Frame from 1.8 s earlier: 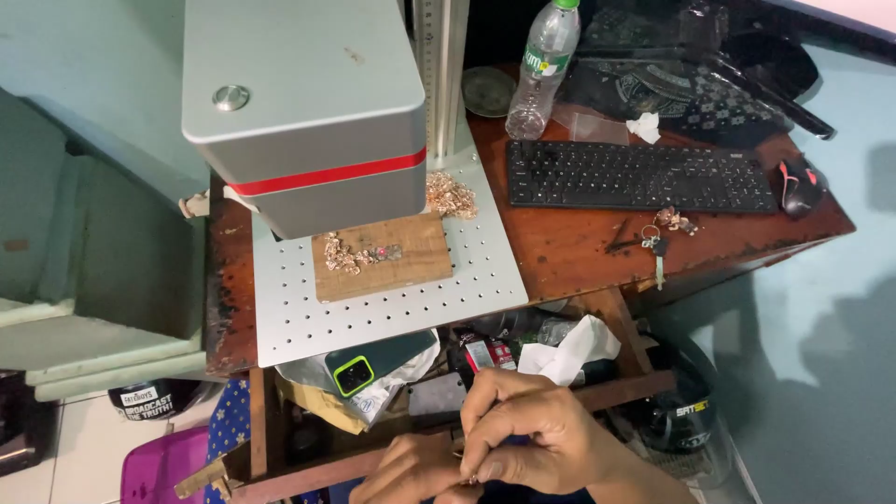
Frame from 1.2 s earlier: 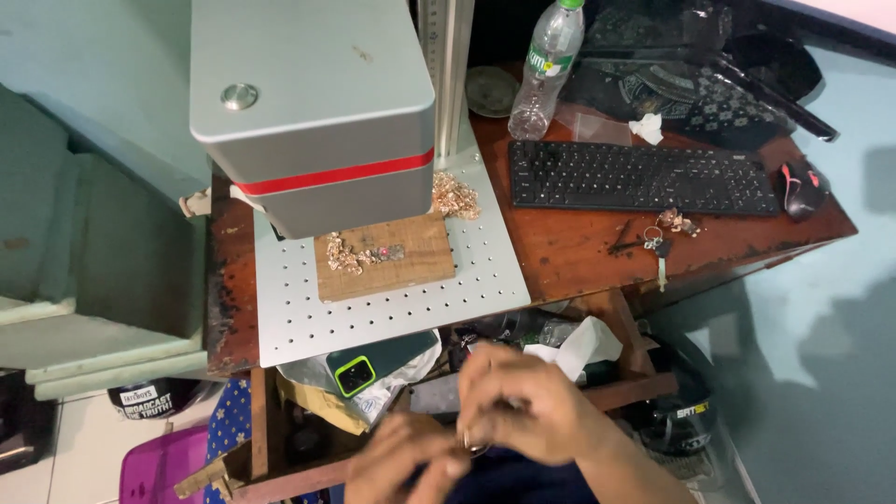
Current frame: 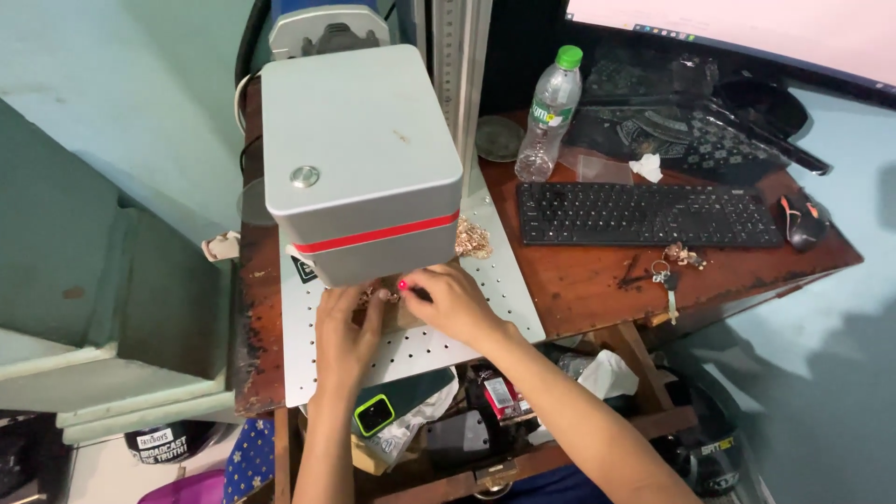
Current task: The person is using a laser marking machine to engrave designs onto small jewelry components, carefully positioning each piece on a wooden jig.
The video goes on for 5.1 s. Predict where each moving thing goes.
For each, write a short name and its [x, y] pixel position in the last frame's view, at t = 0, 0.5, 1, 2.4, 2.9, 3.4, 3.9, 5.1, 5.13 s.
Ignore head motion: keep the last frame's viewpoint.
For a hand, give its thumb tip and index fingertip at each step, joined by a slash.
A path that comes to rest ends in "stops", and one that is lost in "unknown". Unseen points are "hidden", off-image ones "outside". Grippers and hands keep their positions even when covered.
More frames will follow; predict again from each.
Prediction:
left hand: [382, 294]/[379, 283] [406, 306]/[406, 287] [401, 305]/[404, 301] [341, 293]/[352, 291] [333, 288]/[346, 287] [362, 346]/[321, 306] [356, 342]/[334, 313] stops
right hand: [405, 295]/[402, 286] [416, 294]/[412, 286] [418, 293]/[412, 286] [408, 296]/[407, 291] [404, 288]/[411, 284] [462, 321]/[468, 263] [462, 318]/[466, 275] stops

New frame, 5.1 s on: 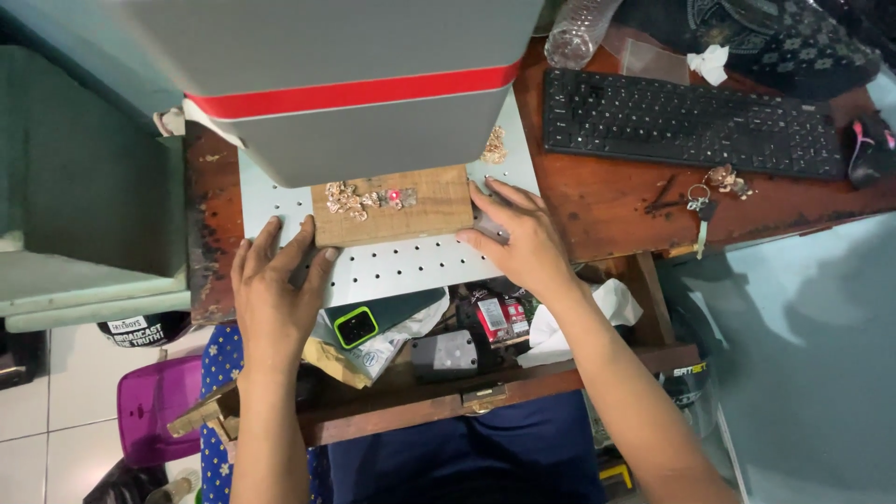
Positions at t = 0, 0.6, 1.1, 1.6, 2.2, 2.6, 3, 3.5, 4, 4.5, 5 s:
small rose-gold jewelry piece: hidden hidden hidden hidden hidden [369, 196] [382, 196] [384, 214] [389, 218] [386, 237] [390, 224]
left hand: [333, 254]/[310, 225] [337, 254]/[309, 218] [335, 259]/[308, 219] [328, 260]/[305, 219] [329, 259]/[303, 218] [336, 257]/[305, 220] [301, 253]/[295, 220] [394, 236]/[383, 204] [383, 234]/[383, 232] [390, 243]/[388, 251] [392, 233]/[392, 239]
right hand: [464, 238]/[475, 188] [466, 243]/[477, 183] [466, 232]/[480, 176] [398, 219]/[401, 198] [415, 168]/[417, 166] [373, 205]/[370, 193] [384, 207]/[380, 197] [391, 226]/[382, 210] [402, 236]/[397, 215] [391, 253]/[388, 238] [395, 232]/[392, 219]

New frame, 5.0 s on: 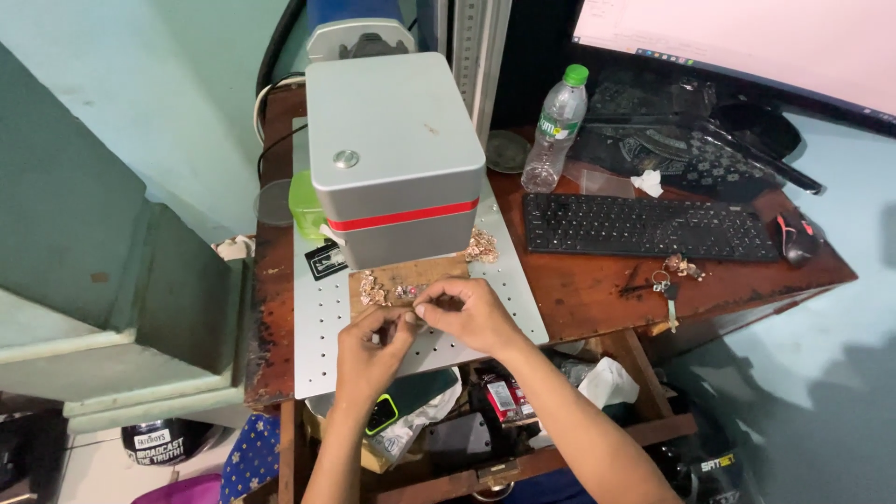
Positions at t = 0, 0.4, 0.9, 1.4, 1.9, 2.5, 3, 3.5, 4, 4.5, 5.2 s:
small rose-gold jewelry piece: [413, 309] [421, 293] [413, 293] stops
left hand: [415, 315]/[415, 319] [362, 296]/[372, 298] [356, 296]/[368, 298] [355, 297]/[365, 297] [355, 297]/[365, 295] [348, 297]/[359, 296] [348, 297]/[360, 292] [378, 337]/[340, 301] stops
right hand: [417, 314]/[415, 305] [430, 294]/[425, 288] [422, 299]/[416, 293] [416, 298]/[411, 294] [416, 296]/[415, 290] [408, 294]/[416, 281] [411, 294]/[419, 285] [463, 327]/[472, 268] [467, 318]/[471, 271] stops

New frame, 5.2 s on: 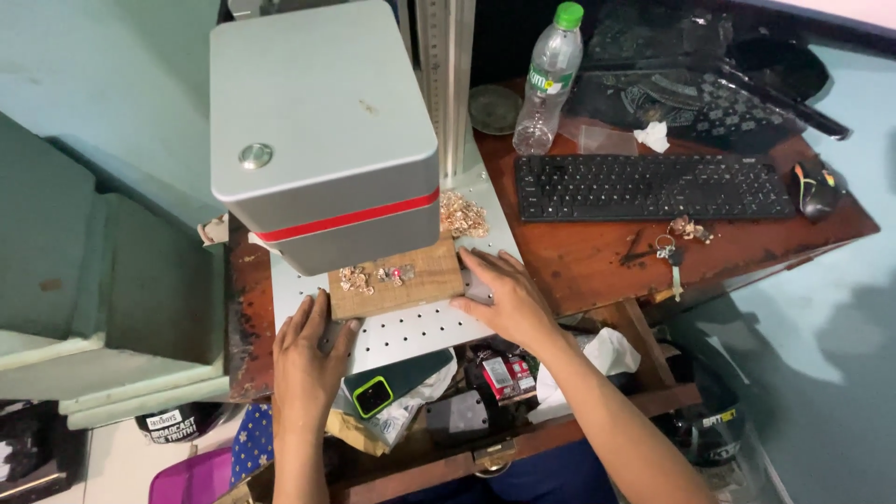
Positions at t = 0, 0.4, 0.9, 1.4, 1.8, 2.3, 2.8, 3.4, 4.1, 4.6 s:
small rose-gold jewelry piece: hidden hidden hidden hidden hidden [385, 272] [393, 341] [403, 328] [390, 278] [390, 280]
left hand: [355, 326]/[319, 293] [354, 328]/[320, 293] [354, 330]/[319, 292] [352, 331]/[318, 292] [351, 331]/[318, 293] [341, 336]/[321, 304] [390, 342]/[405, 343] [398, 333]/[407, 325] [389, 312]/[388, 297] [396, 312]/[394, 293]
right hand: [455, 304]/[462, 247] [455, 305]/[463, 247] [458, 294]/[465, 243] [399, 279]/[398, 269] [396, 263]/[398, 252] [390, 273]/[391, 278] [396, 335]/[399, 337] [406, 332]/[406, 326] [398, 287]/[396, 283] [394, 282]/[394, 280]

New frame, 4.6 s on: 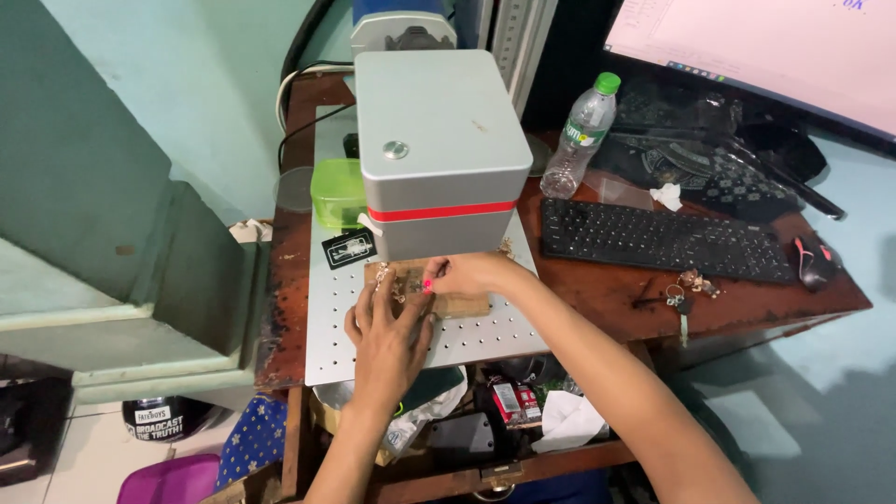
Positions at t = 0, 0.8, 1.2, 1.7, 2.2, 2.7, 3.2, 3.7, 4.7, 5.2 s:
left hand: [428, 319]/[428, 301] [381, 319]/[350, 288] [388, 324]/[359, 294] [388, 326]/[362, 299] [390, 327]/[363, 300] [386, 324]/[361, 295] [387, 323]/[360, 294] [383, 319]/[360, 291] stops
right hand: [430, 291]/[429, 290] [447, 280]/[438, 273] [448, 308]/[441, 283] [439, 307]/[432, 294] [449, 307]/[428, 292] [459, 303]/[439, 266] [483, 318]/[487, 269] [482, 325]/[486, 280] stops

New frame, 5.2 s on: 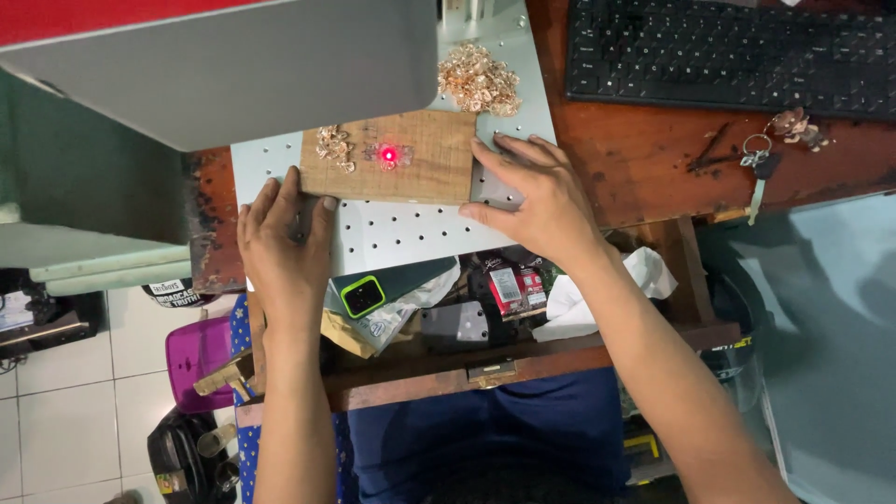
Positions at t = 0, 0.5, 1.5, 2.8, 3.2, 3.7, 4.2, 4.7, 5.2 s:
small rose-gold jewelry piece: hidden hidden hidden hidden hidden [344, 164] [399, 185] [396, 230] [393, 231]
left hand: [328, 203]/[292, 170] [329, 204]/[291, 171] [337, 205]/[297, 173] [321, 212]/[285, 170] [315, 216]/[283, 172] [294, 219]/[273, 174] [397, 212]/[405, 189] [390, 234]/[403, 232] [390, 228]/[397, 235]
right hand: [467, 212]/[473, 145] [468, 212]/[474, 144] [475, 213]/[480, 141] [386, 166]/[396, 161] [463, 85]/[477, 50] [351, 177]/[355, 171] [408, 193]/[395, 169] [415, 245]/[404, 218] [419, 256]/[413, 236]

